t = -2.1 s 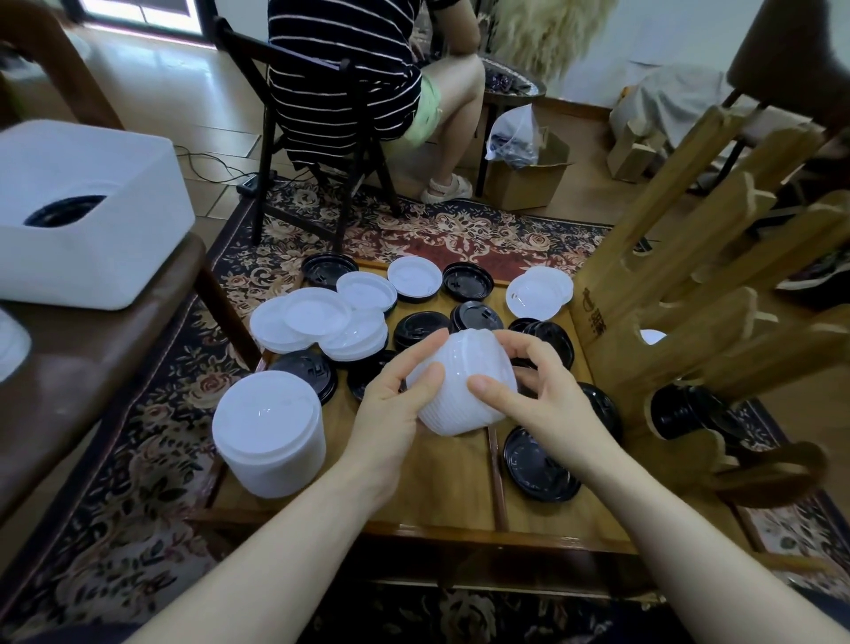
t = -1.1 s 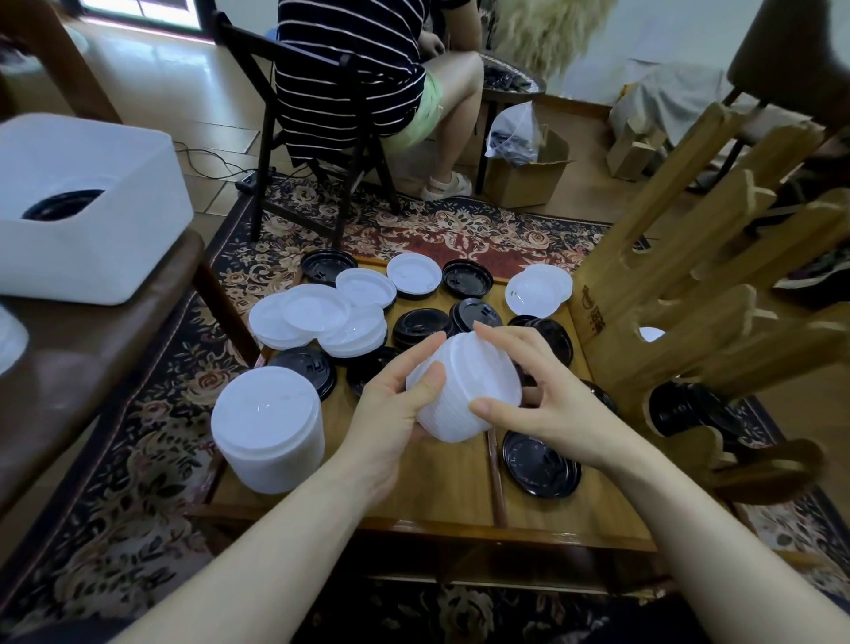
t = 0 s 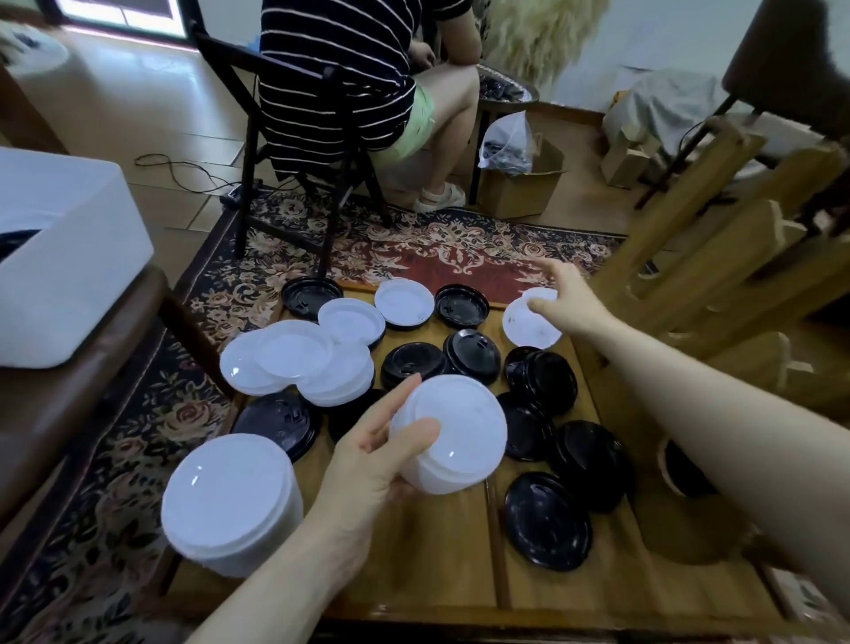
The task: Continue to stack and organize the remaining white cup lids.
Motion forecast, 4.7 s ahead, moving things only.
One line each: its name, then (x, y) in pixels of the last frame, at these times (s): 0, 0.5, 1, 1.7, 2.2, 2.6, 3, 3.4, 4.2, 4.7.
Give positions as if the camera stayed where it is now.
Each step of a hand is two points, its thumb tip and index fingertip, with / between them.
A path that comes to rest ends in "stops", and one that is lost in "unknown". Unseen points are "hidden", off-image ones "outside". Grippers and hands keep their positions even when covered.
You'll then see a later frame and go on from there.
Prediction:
stack of white cup lids: (449, 433) (469, 399) (456, 413) (419, 463) (426, 528) (454, 567) (455, 557) (480, 577) (471, 538) (419, 509)
white cup lid: (530, 323) (530, 323) (525, 314) (504, 399) (542, 474) (520, 606) (543, 596) (548, 640) (506, 586) (435, 519)
small white cup lid: hidden hidden hidden (516, 447) (565, 617) (565, 617) (565, 617) (565, 617) (565, 617) (522, 515)
white cup lid: (543, 300) (543, 300) (545, 330) (511, 434) (506, 477) stops
left hand: (442, 434)/(428, 375) (459, 393)/(451, 348) (450, 405)/(440, 360) (412, 429)/(384, 395) (406, 486)/(389, 449) (438, 517)/(448, 482) (455, 511)/(453, 463) (468, 521)/(471, 477) (473, 543)/(452, 451) (414, 476)/(391, 434)
right hand: (532, 304)/(533, 264) (539, 316)/(536, 282) (546, 313)/(533, 296) (527, 396)/(522, 391) (571, 403)/(570, 402) (489, 615)/(479, 539) (513, 602)/(503, 495) (505, 610)/(471, 509) (497, 597)/(499, 443) (495, 534)/(511, 436)

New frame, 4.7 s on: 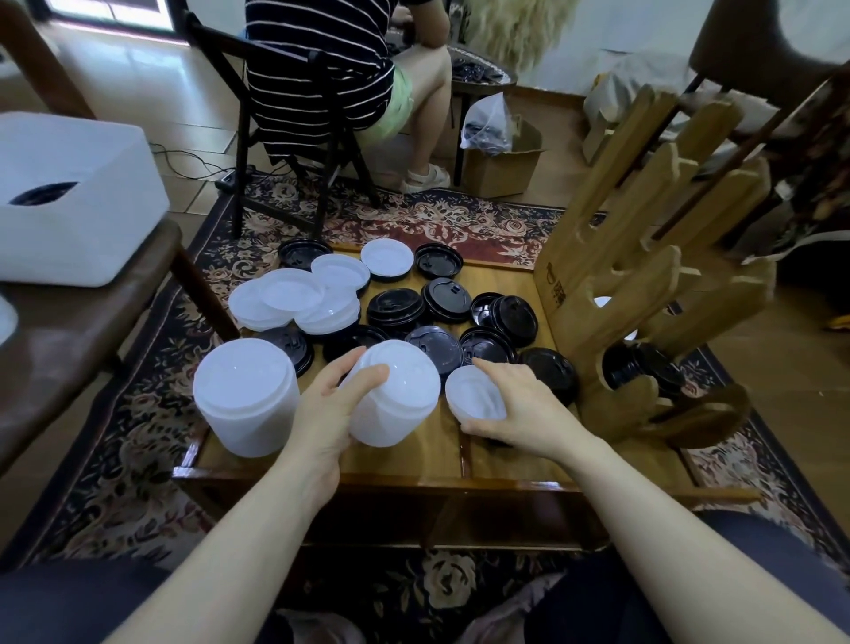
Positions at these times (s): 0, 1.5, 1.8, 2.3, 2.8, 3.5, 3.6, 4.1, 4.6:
stack of white cup lids: (393, 392) (397, 394) (397, 395) (349, 401) (80, 476) outside outside outside (92, 402)
small white cup lid: (474, 394) (478, 354) (476, 347) (411, 293) (116, 301) outside outside outside outside
left hand: (387, 362)/(371, 340) (388, 366)/(376, 345) (394, 365)/(376, 341) (356, 380)/(313, 309) (26, 456)/(23, 298) outside outside outside (7, 364)/(47, 303)
right hand: (458, 422)/(473, 352) (509, 337)/(501, 337) (496, 328)/(475, 332) (443, 296)/(421, 296) (124, 318)/(115, 239) outside outside outside (189, 237)/(156, 190)

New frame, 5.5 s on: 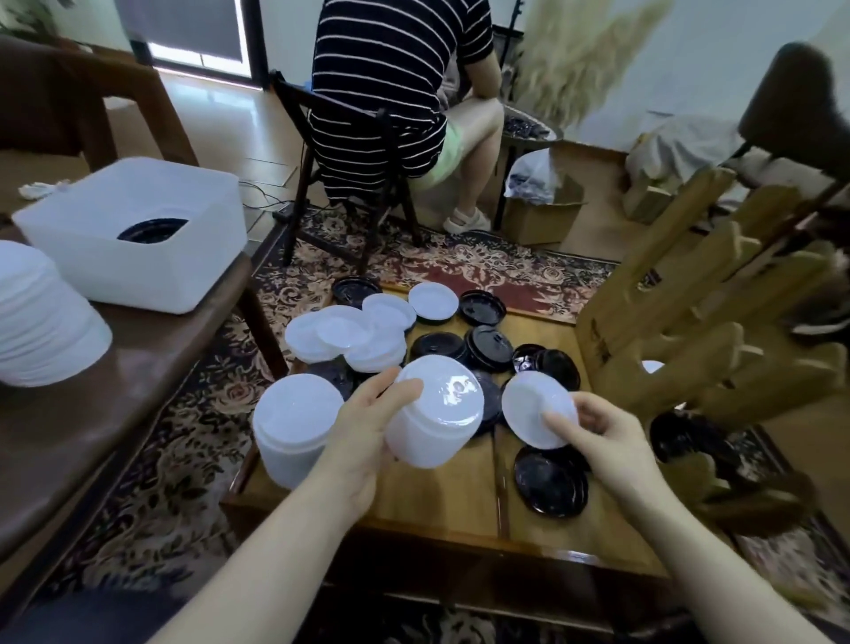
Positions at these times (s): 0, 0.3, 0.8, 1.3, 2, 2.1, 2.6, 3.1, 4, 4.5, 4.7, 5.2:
stack of white cup lids: (433, 410) (451, 412) (465, 424) (457, 432) (473, 431) (474, 420) (471, 409) (475, 424) (471, 415) (476, 410) (474, 412) (479, 405)
white cup lid: (539, 409) (531, 381) (490, 408) (500, 417) (483, 420) (481, 405) (480, 384) (489, 399) (506, 388) (502, 401) (500, 403) (506, 394)
left hand: (424, 383)/(413, 363) (450, 391)/(431, 365) (469, 403)/(453, 373) (466, 407)/(464, 382) (477, 400)/(479, 378) (468, 398)/(475, 372) (450, 388)/(463, 376) (470, 387)/(476, 383) (462, 394)/(454, 364) (473, 403)/(459, 361) (469, 404)/(457, 364) (465, 409)/(457, 361)
right hand: (540, 416)/(544, 408) (555, 390)/(541, 360) (504, 378)/(493, 372) (507, 461)/(480, 370) (473, 464)/(470, 364) (470, 454)/(483, 349) (485, 418)/(502, 339) (486, 431)/(478, 364) (517, 397)/(494, 363) (498, 427)/(496, 366) (487, 427)/(491, 370) (484, 413)/(504, 365)

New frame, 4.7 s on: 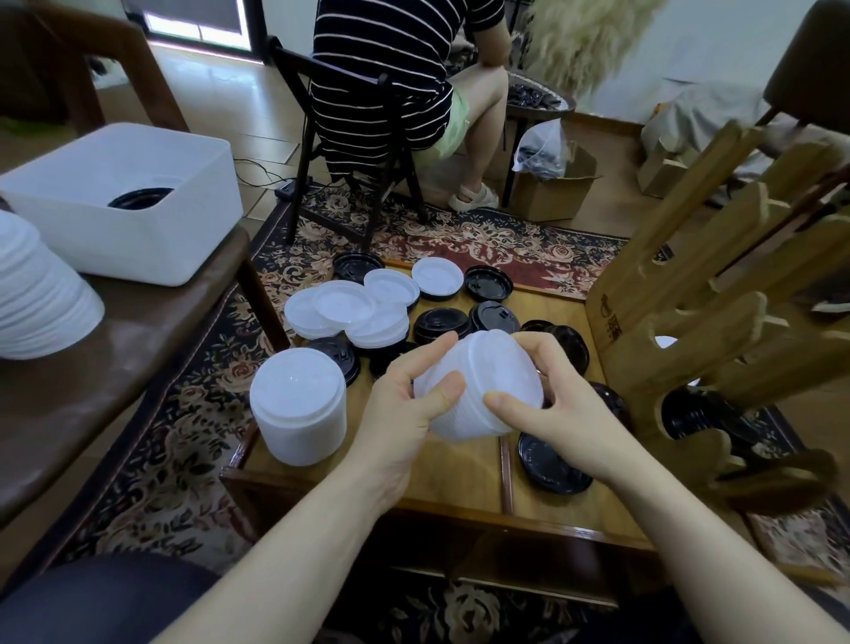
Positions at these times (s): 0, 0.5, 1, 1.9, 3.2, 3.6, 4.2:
stack of white cup lids: (477, 385) (482, 378) (486, 393) (427, 402) (440, 395) (458, 387) (473, 401)
white cup lid: (505, 377) (510, 368) (496, 381) (432, 383) (444, 372) hidden hidden
white cup lid: (379, 321) (379, 321) (379, 321) (378, 324) (531, 343) (497, 350) (513, 365)
white cup lid: hidden hidden (378, 333) (378, 333) (473, 348) stops
left hand: (471, 376)/(459, 335) (467, 381)/(460, 332) (479, 370)/(470, 337) (421, 379)/(416, 366) (439, 368)/(425, 349) (462, 363)/(453, 336) (477, 381)/(476, 351)
right hand: (490, 399)/(495, 342) (487, 384)/(509, 336) (487, 427)/(490, 326) (406, 347)/(393, 332) (566, 362)/(549, 345) (502, 412)/(508, 323) (508, 401)/(507, 309)

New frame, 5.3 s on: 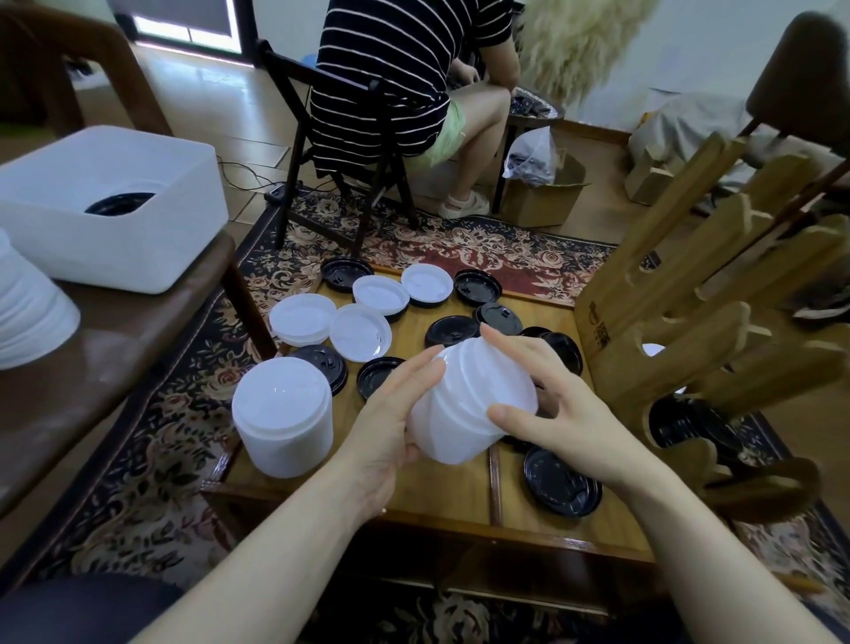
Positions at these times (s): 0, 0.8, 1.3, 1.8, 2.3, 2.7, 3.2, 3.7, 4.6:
stack of white cup lids: (465, 404) (465, 411) (461, 425) (414, 407) (418, 402) (423, 393) (451, 391) (447, 391) (445, 395)
white cup lid: (494, 385) (485, 396) (477, 412) (418, 382) (422, 379) (431, 372) hidden hidden hidden
white cup lid: (459, 361) (459, 361) (459, 361) (459, 361) (466, 365) (506, 295) (495, 335) (498, 355) (488, 365)
left hand: (455, 364)/(451, 345) (451, 366)/(458, 354) (480, 417)/(457, 365) (409, 375)/(398, 347) (416, 376)/(396, 343) (424, 371)/(402, 333) (448, 371)/(430, 326) stops
right hand: (486, 411)/(476, 328) (465, 433)/(460, 350) (455, 469)/(472, 361) (468, 416)/(466, 395) (485, 422)/(478, 413) (526, 337)/(529, 329) (501, 394)/(500, 327) (477, 407)/(489, 315) (485, 436)/(475, 334)

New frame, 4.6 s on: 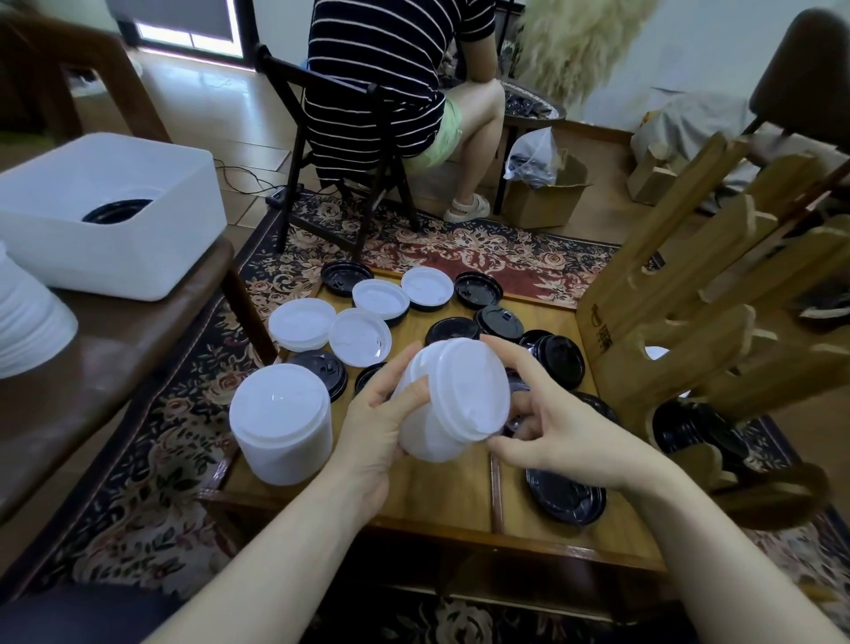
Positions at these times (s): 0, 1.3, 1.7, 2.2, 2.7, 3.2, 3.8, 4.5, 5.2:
stack of white cup lids: (444, 402) (463, 402) (460, 403) (455, 397) (446, 393) (437, 409) (432, 397) (434, 401) (423, 391)
white cup lid: (471, 389) (480, 393) (471, 394) (435, 383) (406, 383) (385, 415) (369, 403) (370, 374) (333, 261)
left hand: (445, 378)/(429, 338) (472, 392)/(459, 338) (463, 391)/(458, 342) (441, 373)/(442, 341) (439, 362)/(434, 328) (433, 390)/(417, 347) (419, 367)/(419, 331) (424, 378)/(419, 334) (411, 370)/(410, 340)
right hand: (484, 444)/(473, 340) (478, 420)/(475, 332) (469, 420)/(476, 340) (480, 390)/(460, 353) (482, 374)/(456, 357) (471, 391)/(451, 369) (472, 392)/(453, 349) (475, 366)/(455, 348) (430, 311)/(427, 300)

